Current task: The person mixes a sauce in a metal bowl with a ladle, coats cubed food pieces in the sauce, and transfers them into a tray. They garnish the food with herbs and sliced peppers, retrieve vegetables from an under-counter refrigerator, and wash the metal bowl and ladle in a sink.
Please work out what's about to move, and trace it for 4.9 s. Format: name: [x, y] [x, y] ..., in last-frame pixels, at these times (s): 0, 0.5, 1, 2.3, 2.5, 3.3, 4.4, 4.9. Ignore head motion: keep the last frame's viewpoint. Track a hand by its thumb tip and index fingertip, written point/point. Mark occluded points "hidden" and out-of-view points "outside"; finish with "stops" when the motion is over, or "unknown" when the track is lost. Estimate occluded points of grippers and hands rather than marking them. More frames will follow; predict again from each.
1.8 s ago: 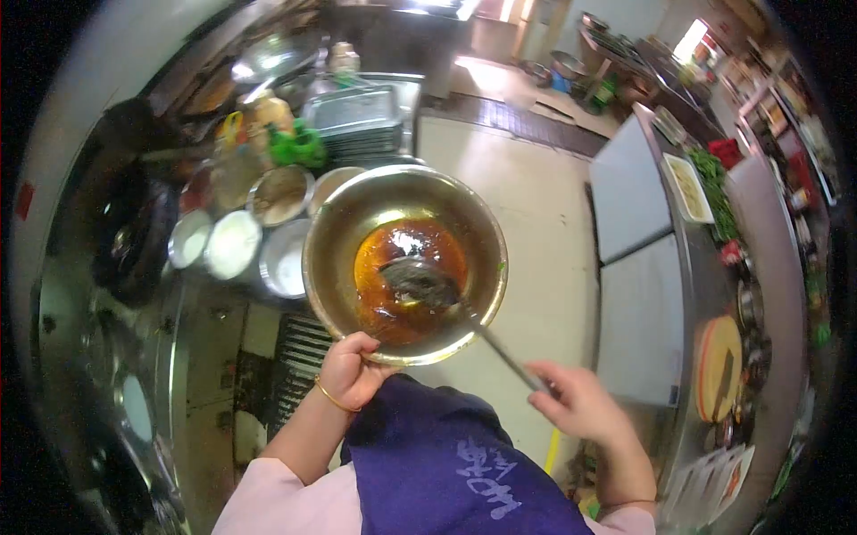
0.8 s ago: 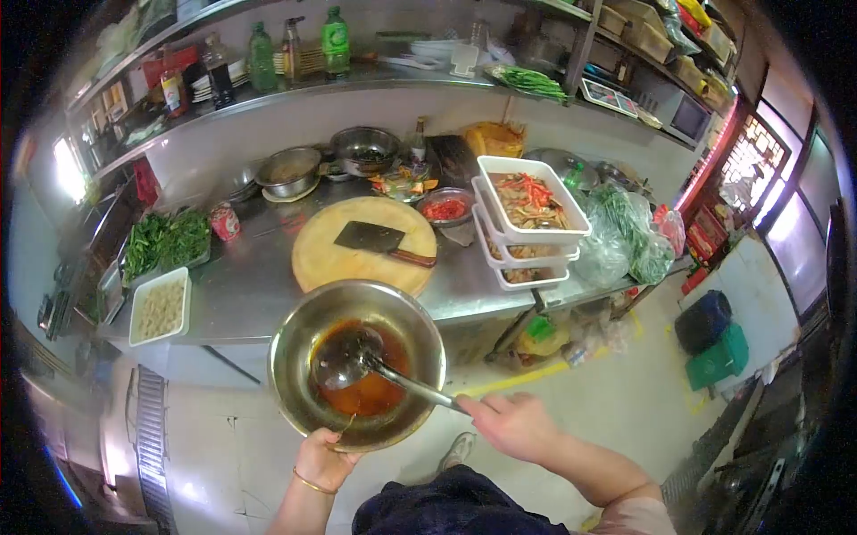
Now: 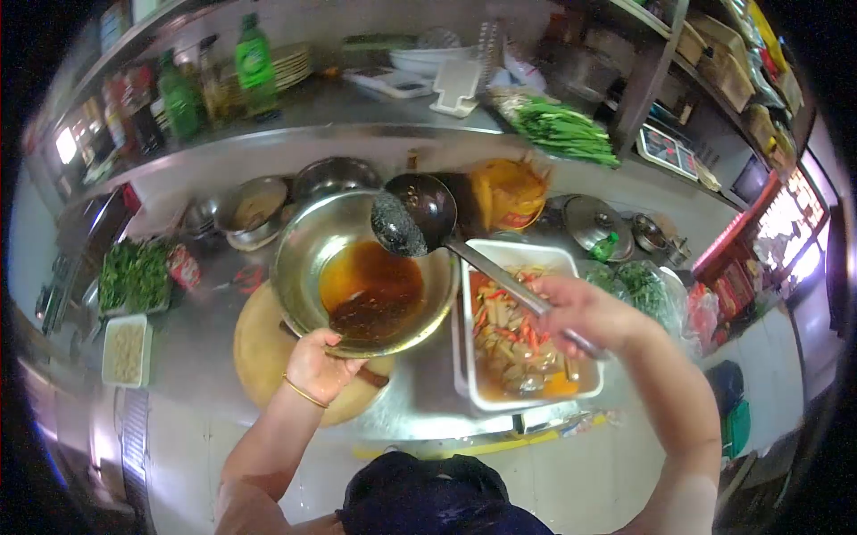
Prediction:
large metal mixing bowl: [364, 274] [380, 236] [381, 245] [449, 195] [468, 190] [496, 193] [520, 183] [487, 173]
long-handled metal ladle: [469, 254] hidden hidden hidden [532, 205] [567, 173] [590, 162] [555, 163]
left hand: [336, 335]/[357, 318] [377, 290]/[377, 272] [392, 298]/[385, 281] [451, 232]/[447, 223] [468, 215]/[466, 209] [496, 209]/[490, 202] [516, 194]/[512, 192] [492, 195]/[491, 191]
right hand: [543, 323]/[525, 301] [554, 196]/[551, 197] [527, 194]/[524, 191] [552, 193]/[548, 190] [559, 200]/[554, 196] [561, 188]/[556, 184] [597, 175]/[591, 170] [590, 183]/[577, 172]

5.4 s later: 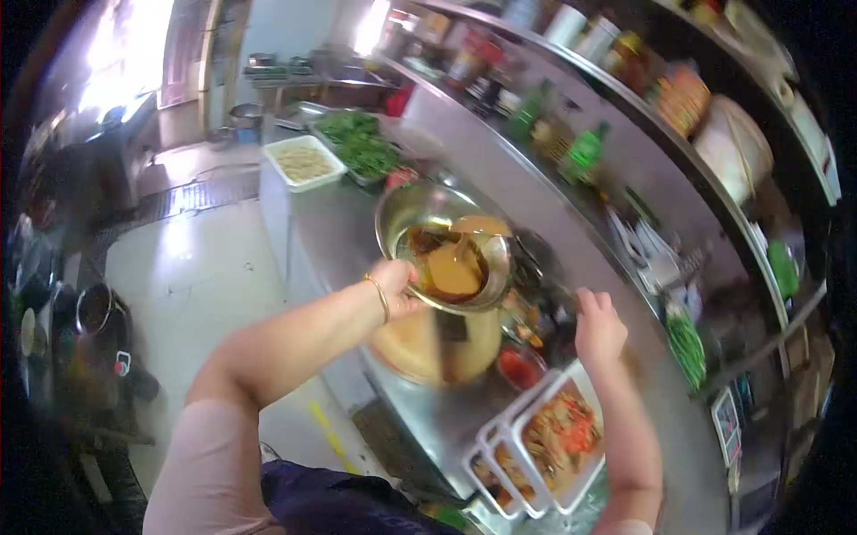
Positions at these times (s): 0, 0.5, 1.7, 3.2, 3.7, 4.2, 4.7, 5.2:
large metal mixing bowl: [443, 246] [192, 212] [142, 360] [139, 228] [197, 194] [297, 183] [365, 231] [372, 255]
long-handled metal ladle: [522, 247] [213, 189] [103, 286] [129, 201] [203, 172] [301, 151] [340, 194] [360, 224]
left hand: [418, 279]/[429, 271] [158, 239]/[161, 225] [124, 349]/[127, 353] [114, 224]/[117, 225] [165, 181]/[172, 182] [254, 154]/[266, 158] [323, 182]/[336, 187] [340, 206]/[345, 215]
right hand: [583, 315]/[581, 294] [249, 213]/[248, 197] [112, 285]/[113, 282] [136, 205]/[138, 207] [207, 179]/[209, 181] [284, 166]/[289, 169] [310, 197]/[316, 202] [330, 224]/[335, 233]

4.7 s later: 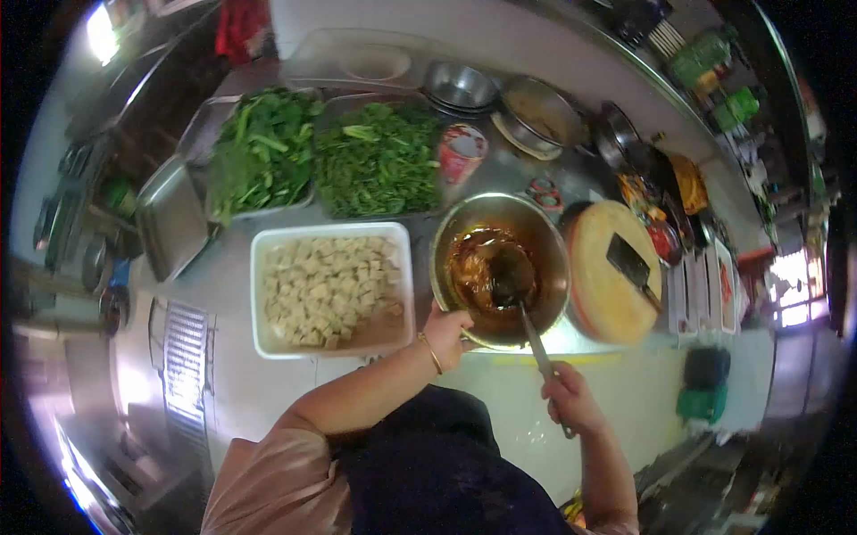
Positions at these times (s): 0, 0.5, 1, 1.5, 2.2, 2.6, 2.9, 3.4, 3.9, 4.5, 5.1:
long-handled metal ladle: [524, 316] [554, 303] [539, 279] [557, 291] [551, 292] [552, 284] [561, 298] [524, 285] [544, 296] [531, 277] [599, 341]
white rectangular plastic tray: [332, 290] [332, 290] [332, 290] [332, 290] [322, 289] [325, 289] [325, 290] [326, 294] [326, 303] [325, 299] [373, 277]
batch of cubed food pieces: [327, 289] [327, 289] [327, 289] [327, 289] [320, 289] [320, 289] [319, 290] [319, 294] [316, 306] [306, 306] [321, 240]
left hand: [470, 323]/[468, 295] [489, 301]/[490, 293] [487, 304]/[477, 276] [338, 328]/[321, 299] [257, 304]/[253, 311] [266, 302]/[262, 310] [264, 302]/[263, 309] [266, 315]/[268, 314] [267, 323]/[279, 317] [269, 332]/[285, 321] [327, 403]/[316, 352]
right hand: [551, 383]/[545, 370] [560, 354]/[557, 346] [559, 329]/[553, 321] [585, 342]/[580, 332] [567, 340]/[565, 334] [559, 332]/[557, 328] [565, 340]/[564, 332] [540, 330]/[538, 325] [563, 342]/[561, 341] [552, 321]/[550, 319] [606, 385]/[605, 375]

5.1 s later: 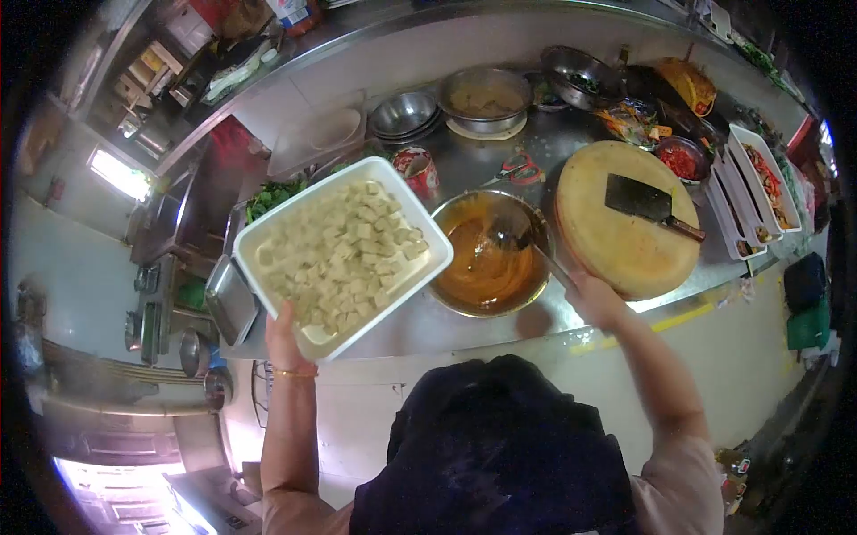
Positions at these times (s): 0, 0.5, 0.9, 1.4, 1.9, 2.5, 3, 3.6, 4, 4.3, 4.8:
large metal mixing bowl: [487, 253] [487, 253] [487, 253] [487, 253] [487, 253] [487, 253] [487, 235] [486, 222] [465, 217] [468, 219] [481, 228]
long-handled metal ladle: [542, 254] [569, 230] [569, 233] [555, 237] [536, 237] [503, 235] [541, 240] [513, 234] [511, 232] [495, 236] [504, 211]
white rectangular plastic tray: [341, 257] [432, 195] [485, 184] [480, 172] [325, 269] [370, 314] stops
batch of cubed food pieces: [341, 261] [470, 232] [485, 249] [485, 249] [485, 249] [485, 249] [482, 237] [482, 215] [466, 215] [468, 216] [475, 226]
left hand: [289, 301]/[293, 286] [425, 212]/[394, 175] [455, 206]/[479, 162] [441, 201]/[477, 171] [309, 341]/[292, 330] [389, 364]/[370, 366] [491, 278]/[492, 268] [483, 267]/[480, 255] [462, 256]/[459, 238] [458, 266]/[452, 246] [463, 270]/[461, 251]
right hand: [570, 294]/[571, 286] [584, 279]/[583, 264] [591, 283]/[587, 263] [583, 286]/[578, 264] [588, 276]/[573, 262] [556, 263]/[545, 250] [593, 268]/[580, 256] [576, 259]/[563, 249] [574, 260]/[557, 245] [559, 261]/[543, 247] [558, 255]/[547, 240]

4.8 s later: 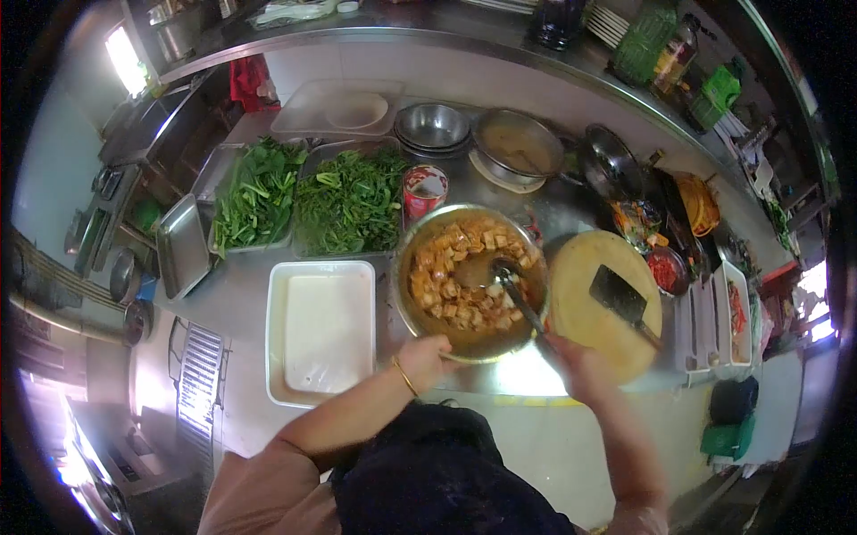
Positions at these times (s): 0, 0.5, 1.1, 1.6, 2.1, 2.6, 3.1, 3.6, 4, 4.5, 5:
large metal mixing bowl: [469, 282] [471, 274] [482, 290] [451, 267] [436, 274] [389, 275] [317, 281] [272, 269] [273, 270] [273, 283] [270, 293]
long-handled metal ladle: [516, 293] [502, 330] [531, 307] [488, 331] [497, 286] [415, 299] [308, 314] [277, 309] [284, 295] [282, 290] [305, 302]
batch of cubed food pieces: [462, 277] [475, 275] [477, 298] [446, 284] [443, 291] [381, 289] [318, 307] [264, 295] [264, 291] [269, 315] [274, 329]
left hand: [446, 338]/[448, 313] [447, 332]/[451, 312] [454, 354]/[459, 326] [440, 332]/[439, 306] [414, 345]/[422, 318] [352, 356]/[358, 324] [272, 362]/[280, 336] [249, 343]/[245, 317] [251, 340]/[254, 315] [247, 357]/[238, 333] [253, 369]/[216, 334]
right hand: [555, 362]/[548, 341] [557, 381]/[545, 360] [550, 366]/[546, 350] [514, 397]/[510, 372] [552, 363]/[540, 332] [453, 351]/[443, 319] [362, 372]/[346, 344] [317, 381]/[314, 350] [322, 361]/[324, 334] [332, 340]/[316, 315] [360, 352]/[345, 328]

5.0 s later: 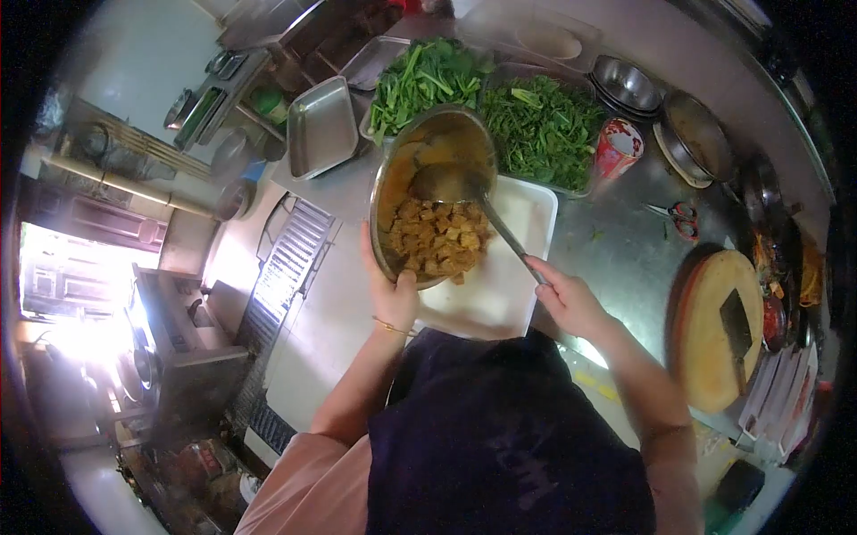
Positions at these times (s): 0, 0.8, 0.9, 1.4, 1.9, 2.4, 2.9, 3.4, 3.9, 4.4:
large metal mixing bowl: [433, 195] [446, 194] [448, 187] [430, 187] [448, 183] [452, 192] [456, 188] [473, 196] [463, 188] [449, 182]
long-handled metal ladle: [493, 217] [505, 239] [514, 220] [489, 224] [511, 214] [524, 222] [517, 274] [550, 262] [593, 225] [553, 277]
batch of cubed food pieces: [438, 237] [478, 262] [488, 261] stops
left hand: [405, 276]/[370, 225] [410, 282]/[367, 236] [413, 279]/[370, 232] [403, 279]/[381, 248] [417, 292]/[371, 248] [427, 300]/[372, 269] [417, 296]/[367, 271] [419, 302]/[387, 280] [418, 296]/[373, 268] [403, 290]/[353, 265]
right hand: [540, 291]/[530, 260] [557, 310]/[548, 280] [558, 305]/[552, 271] [556, 298]/[544, 269] [557, 294]/[553, 261] [561, 316]/[557, 281] [578, 354]/[565, 321] [596, 344]/[593, 307] [616, 326]/[611, 289] [605, 357]/[587, 325]

